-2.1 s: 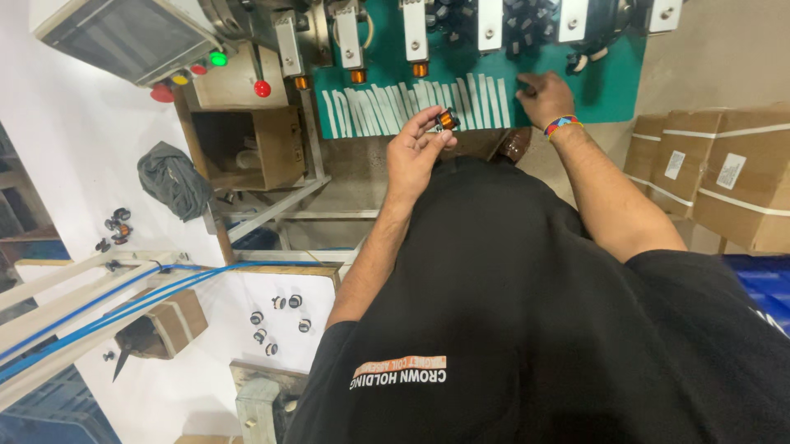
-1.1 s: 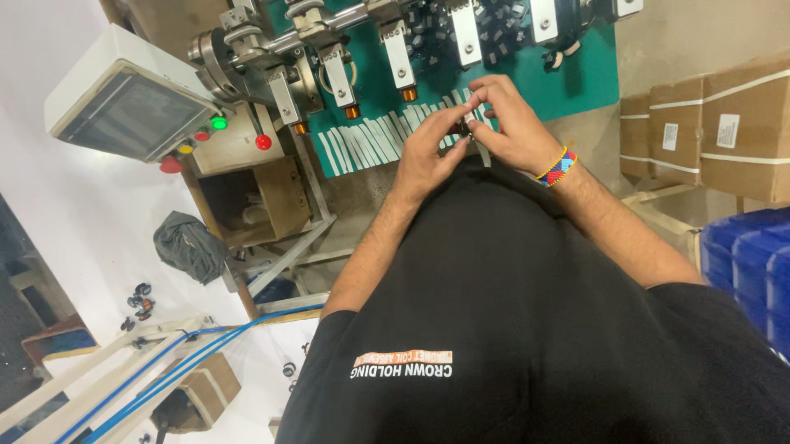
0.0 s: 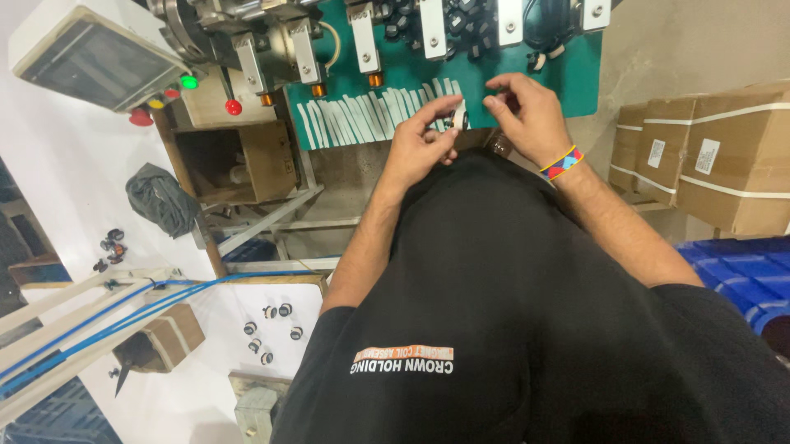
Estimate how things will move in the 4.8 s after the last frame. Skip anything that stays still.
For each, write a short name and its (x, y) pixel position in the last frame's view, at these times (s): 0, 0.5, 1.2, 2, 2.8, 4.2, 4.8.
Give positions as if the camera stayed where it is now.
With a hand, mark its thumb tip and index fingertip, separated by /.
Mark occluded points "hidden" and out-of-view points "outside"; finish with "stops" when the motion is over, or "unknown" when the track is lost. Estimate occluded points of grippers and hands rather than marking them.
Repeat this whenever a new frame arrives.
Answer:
copper coil on black bobbin: (456, 118) (423, 126) (508, 76) stops
copper coil on black bobbin: (375, 80) (375, 80) (383, 91) (391, 103) (391, 87) (401, 122) (405, 122)
white tape strip: (460, 116) (425, 126) hidden hidden hidden hidden hidden
white tape strip: (457, 89) (457, 89) (457, 89) (457, 89) (457, 89) (457, 89) (423, 141)
left hand: (453, 133)/(454, 96) (424, 140)/(410, 92) (378, 44)/(386, 25) (397, 110)/(396, 99) (402, 103)/(393, 73) (407, 134)/(399, 110) (418, 135)/(401, 105)
right hand: (485, 100)/(491, 84) (428, 125)/(423, 117) (491, 95)/(495, 73) (395, 91)/(398, 118) (423, 106)/(415, 126) (456, 90)/(458, 68) (437, 149)/(430, 127)

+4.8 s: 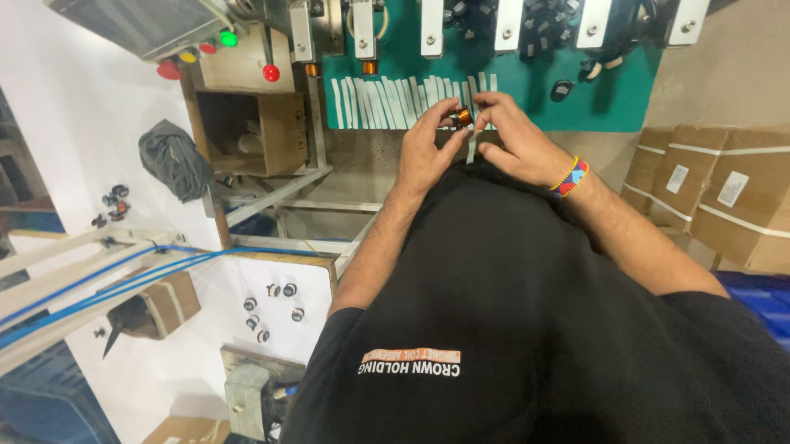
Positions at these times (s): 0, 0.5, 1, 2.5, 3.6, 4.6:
copper coil on black bobbin: (462, 117) (448, 115) (413, 105) (515, 138) (570, 75) (570, 75)
copper coil on black bobbin: (369, 67) (369, 67) (369, 67) (369, 67) (381, 91) (458, 111)
white tape strip: (473, 139) (461, 135) (426, 127) (514, 139) (568, 77) (568, 77)
left hand: (466, 131)/(455, 98) (449, 132)/(449, 104) (412, 119)/(412, 90) (491, 138)/(472, 111) (394, 106)/(397, 95) (454, 123)/(466, 99)
right hand: (485, 149)/(482, 125) (465, 155)/(467, 153) (431, 141)/(437, 147) (515, 137)/(516, 126) (391, 69)/(386, 90) (481, 122)/(476, 132)

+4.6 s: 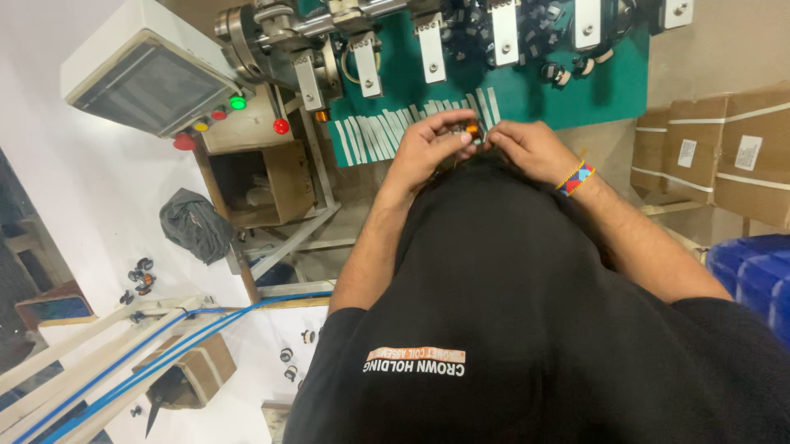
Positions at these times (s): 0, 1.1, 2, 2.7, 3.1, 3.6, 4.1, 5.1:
copper coil on black bobbin: (470, 128) (453, 154) (440, 137) (465, 130) (500, 128) (553, 87) stops
copper coil on black bobbin: (322, 116) (322, 116) (322, 116) (322, 116) (322, 116) (322, 116) (322, 116) (394, 152)
white tape strip: (494, 105) (496, 116) (456, 155) (470, 126) (501, 127) (527, 105) (549, 85) (549, 85)
left hand: (467, 140)/(473, 116) (454, 167)/(445, 143) (444, 153)/(443, 128) (463, 150)/(464, 112) (500, 141)/(482, 102) (382, 110)/(363, 101) (289, 105)/(292, 107) (399, 169)/(399, 138)
right hand: (492, 135)/(489, 145) (481, 91)/(481, 87) (459, 180)/(455, 185) (494, 125)/(496, 114) (512, 130)/(507, 115) (548, 92)/(547, 76) (437, 144)/(434, 134) (415, 136)/(431, 163)

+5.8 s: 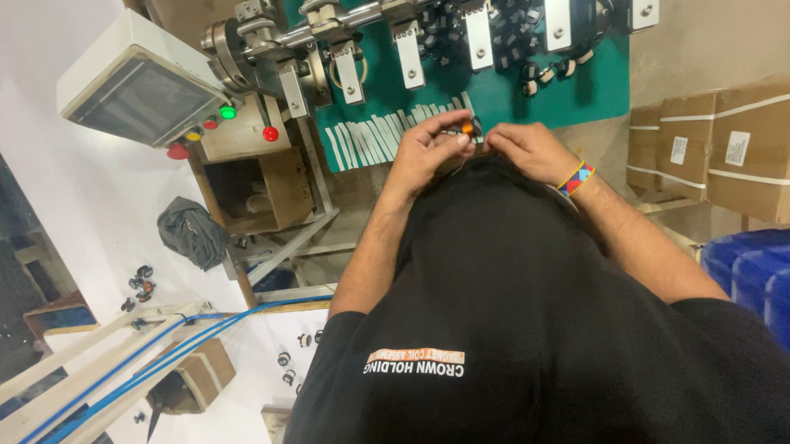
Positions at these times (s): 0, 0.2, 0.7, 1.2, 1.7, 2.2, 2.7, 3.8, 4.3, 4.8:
copper coil on black bobbin: (469, 127) (496, 139) (467, 118) (413, 145) (432, 135) (454, 125) (479, 130) (570, 78) (566, 53) (566, 53)
white tape strip: (468, 104) (468, 104) (468, 104) (470, 121) (442, 151) (463, 141) (484, 127) hidden hidden hidden
left hand: (462, 141)/(466, 115) (484, 154)/(485, 129) (469, 132)/(456, 109) (418, 158)/(408, 135) (437, 148)/(426, 104) (449, 137)/(449, 113) (474, 147)/(479, 110) (470, 104)/(454, 77) (456, 73)/(438, 2) (460, 47)/outside
right hand: (489, 137)/(487, 147) (506, 127)/(505, 127) (487, 146)/(483, 146) (456, 96)/(459, 93) (448, 142)/(447, 122) (478, 158)/(479, 156) (513, 116)/(516, 105) (556, 100)/(558, 81) (451, 303)/(408, 241) (369, 271)/(316, 213)

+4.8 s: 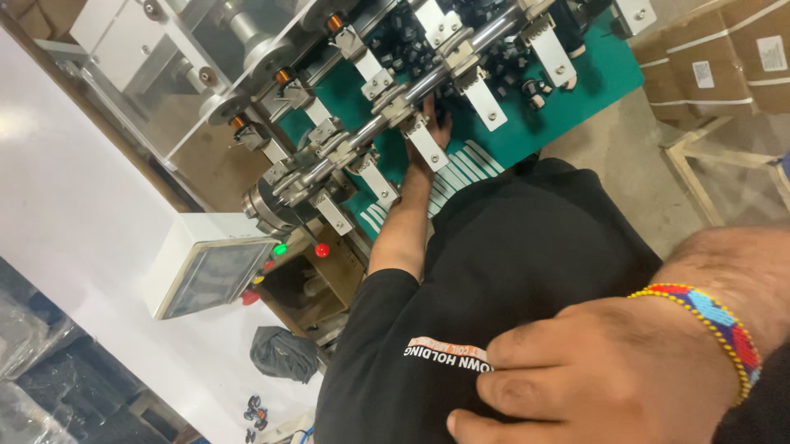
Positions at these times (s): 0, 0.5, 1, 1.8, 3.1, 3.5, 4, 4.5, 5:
bunch of black plastic bobbins: hidden hidden hidden hidden (457, 173) (454, 205) (497, 171) (567, 144) (566, 160)
empty black bobbin: hidden hidden hidden hidden hidden hidden (512, 148) (637, 62) (625, 39)
left hand: (456, 99)/(429, 62) (447, 100)/(423, 82) (449, 112)/(425, 96) (423, 139)/(406, 118) (424, 150)/(459, 139) (429, 185)/(454, 173) (495, 144)/(505, 149) (573, 119)/(589, 109) (579, 147)/(568, 131)
right hand: outside/(485, 420) (494, 442)/(446, 396) (521, 241)/(496, 213) (545, 196)/(541, 180) (488, 153)/(479, 133) (442, 140)/(423, 118) (508, 143)/(499, 146) (615, 80)/(608, 73) (603, 51)/(589, 52)

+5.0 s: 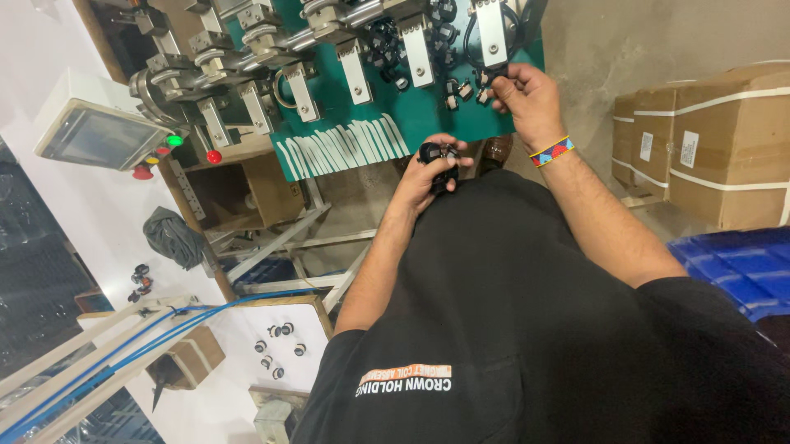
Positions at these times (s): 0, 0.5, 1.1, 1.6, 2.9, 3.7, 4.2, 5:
bunch of black plastic bobbins: (438, 165) (433, 143) (403, 152) (389, 150) (376, 172) (355, 154) (324, 175) (318, 163)
empty black bobbin: hidden (453, 134) (410, 146) (441, 92) (430, 90) (430, 90) hidden hidden
empty black bobbin: hidden hidden hidden hidden (389, 136) (374, 149) (361, 136) (356, 120)
left hand: (451, 158)/(451, 140) (443, 131)/(447, 118) (413, 133)/(424, 145) (397, 133)/(405, 117) (377, 139)/(398, 150) (359, 160)/(352, 132) (319, 151)/(331, 144) (325, 169)/(319, 152)
right hand: (498, 79)/(495, 76) (451, 142)/(443, 123) (411, 161)/(416, 135) (440, 103)/(449, 97) (393, 146)/(392, 131) (365, 154)/(371, 138) (363, 135)/(362, 136) (349, 132)/(345, 133)

